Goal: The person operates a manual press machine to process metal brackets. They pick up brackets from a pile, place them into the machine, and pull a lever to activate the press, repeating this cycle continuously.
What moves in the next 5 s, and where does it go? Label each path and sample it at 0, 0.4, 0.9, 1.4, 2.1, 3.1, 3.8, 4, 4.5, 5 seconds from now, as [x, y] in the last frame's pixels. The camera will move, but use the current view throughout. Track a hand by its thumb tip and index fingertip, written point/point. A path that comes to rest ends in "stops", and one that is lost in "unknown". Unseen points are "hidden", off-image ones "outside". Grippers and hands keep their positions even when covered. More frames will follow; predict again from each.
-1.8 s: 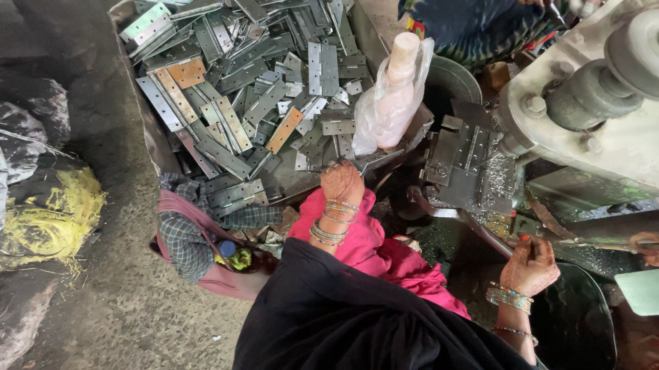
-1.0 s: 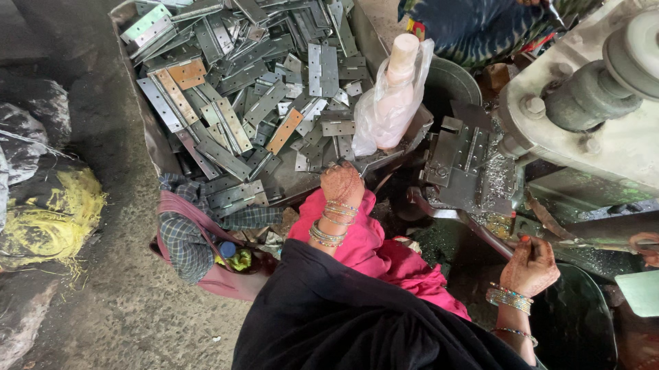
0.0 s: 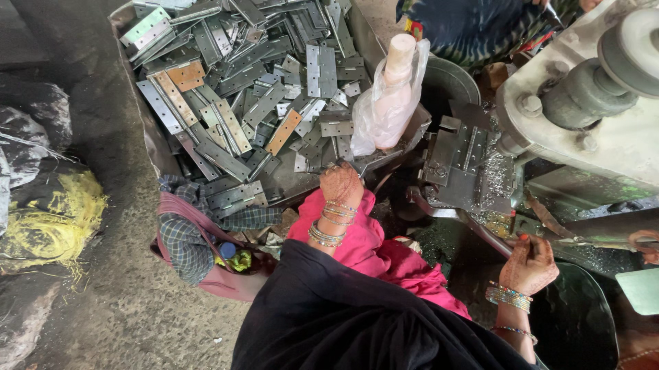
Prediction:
curved metal press lever: [481, 230] [481, 229] [474, 226] [463, 231] [464, 230] [446, 251] [443, 245] [444, 250] [443, 236] [449, 229]
small steel hinge: hidden hidden [304, 138] [422, 178] [446, 178] [444, 171] stops
left hand: [356, 176]/[345, 169] [349, 172]/[341, 168] [319, 152]/[316, 151] [412, 181]/[416, 169] [433, 214]/[445, 191] [439, 193]/[438, 181] [440, 197]/[436, 187] [439, 199]/[436, 187] stops
right hand: [525, 237]/[519, 239] [522, 235]/[517, 238] [515, 230]/[512, 234] [487, 234]/[490, 234] [475, 239]/[476, 235] [445, 261]/[463, 255] [443, 255]/[451, 261] [444, 261]/[455, 264] [443, 256]/[451, 247] [451, 245]/[462, 250]

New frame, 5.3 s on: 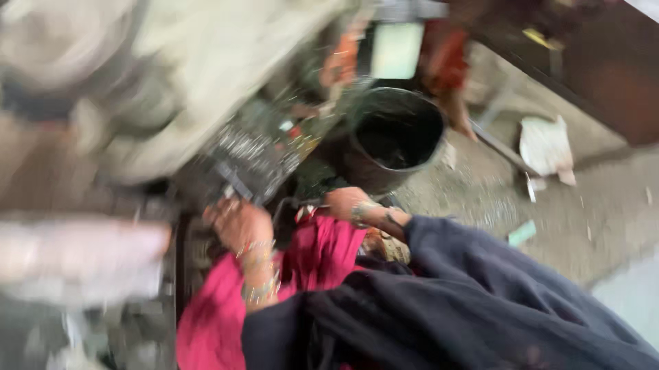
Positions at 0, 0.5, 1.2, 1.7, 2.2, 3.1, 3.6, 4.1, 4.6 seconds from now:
curved metal press lever: [307, 203] [315, 201] [289, 201] [282, 204] [279, 206] [277, 208] [277, 211] [300, 201] [291, 205]
small steel hinge: [227, 185] [241, 178] [229, 185] [229, 186] [228, 186] [226, 182] [228, 185] [248, 179] [245, 185]
left hand: [249, 202]/[240, 198] [259, 203]/[248, 194] [252, 209]/[245, 202] [253, 206]/[242, 195] [254, 207]/[245, 201] [252, 202]/[245, 200] [253, 206]/[243, 198] [271, 201]/[262, 196] [263, 210]/[259, 207]
right hand: [329, 212]/[334, 209] [327, 216]/[337, 216] [291, 211]/[311, 200] [288, 210]/[306, 199] [286, 212]/[303, 201] [287, 211]/[301, 200] [286, 210]/[302, 201] [300, 195]/[319, 189] [293, 197]/[310, 194]

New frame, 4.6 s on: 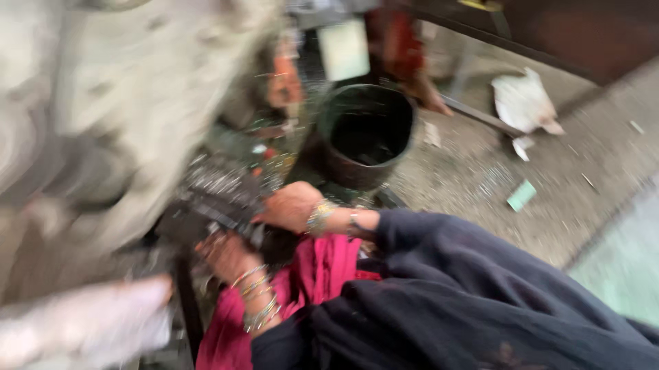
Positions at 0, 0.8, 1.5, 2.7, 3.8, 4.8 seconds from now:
curved metal press lever: [257, 228] [246, 237] [249, 239] [267, 224] [247, 240] [244, 241]
small steel hinge: [212, 222] [201, 230] [200, 230] [218, 219] [196, 232] [188, 232]
left hand: [238, 239]/[235, 237] [237, 244]/[223, 237] [232, 239]/[224, 236] [246, 233]/[239, 230] [230, 244]/[219, 239] [221, 240]/[210, 239]
right hand: [255, 220]/[274, 209] [251, 231]/[267, 217] [253, 234]/[269, 218] [257, 207]/[279, 203] [244, 227]/[267, 220] [255, 244]/[273, 224]

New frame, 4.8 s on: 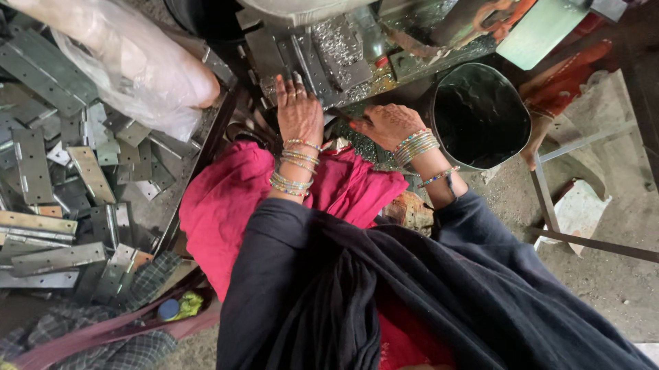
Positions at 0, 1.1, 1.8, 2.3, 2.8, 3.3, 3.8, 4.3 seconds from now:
curved metal press lever: [341, 116] [349, 131] [359, 130] [364, 125] [367, 141] [370, 132] [368, 132] [361, 130]
small steel hinge: [293, 65] [282, 46] [311, 96] [307, 73] [311, 88] [309, 87] [312, 94] [307, 92]
left hand: [314, 98]/[303, 89] [296, 67]/[288, 59] [323, 137]/[319, 114] [329, 99]/[322, 98] [326, 123]/[314, 112] [326, 127]/[318, 111] [331, 125]/[322, 114] [328, 125]/[316, 114]
right hand: [352, 127]/[373, 124] [371, 153]/[387, 147] [369, 111]/[381, 105] [373, 108]/[383, 113] [370, 108]/[385, 117] [373, 107]/[388, 113] [371, 110]/[385, 113] [366, 109]/[383, 113]

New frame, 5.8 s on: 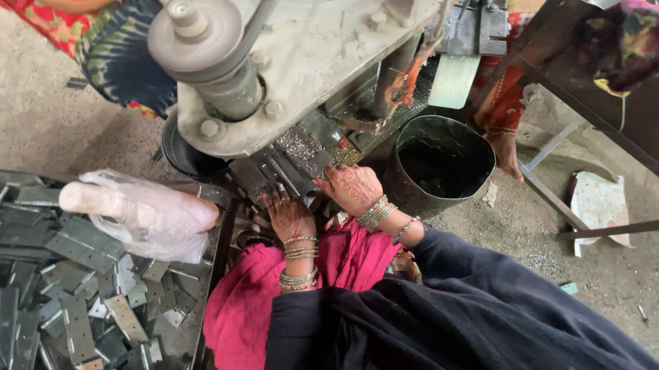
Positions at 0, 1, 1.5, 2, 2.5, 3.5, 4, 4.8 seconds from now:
curved metal press lever: [318, 199] [328, 202] [333, 201] [328, 195] [331, 205] [313, 192] [314, 196] [317, 199]
small steel hinge: [275, 179] [265, 176] [264, 172] [255, 163] [251, 162] hidden hidden hidden
left hand: [298, 198]/[290, 191] [290, 193]/[283, 190] [291, 191]/[280, 184] [280, 183]/[269, 174] [269, 170]/[263, 166] [162, 253]/[136, 263] [172, 262]/[159, 261] [192, 277]/[188, 276]
right hand: [315, 183]/[332, 180] [339, 202]/[365, 209] [348, 205]/[370, 213] [343, 200]/[363, 208] [352, 202]/[356, 198] [330, 176]/[332, 176] [327, 175]/[335, 180] [327, 177]/[337, 181]

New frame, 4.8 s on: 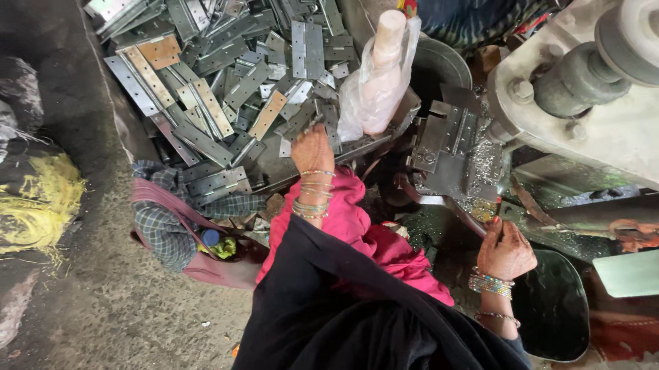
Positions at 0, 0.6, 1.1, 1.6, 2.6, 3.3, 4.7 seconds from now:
curved metal press lever: [463, 216] [469, 214] [472, 212] stops
left hand: [319, 132]/[318, 128] [329, 136]/[327, 140] [346, 139]/[342, 148] [351, 149]/[348, 152] [358, 162]/[349, 143] stops

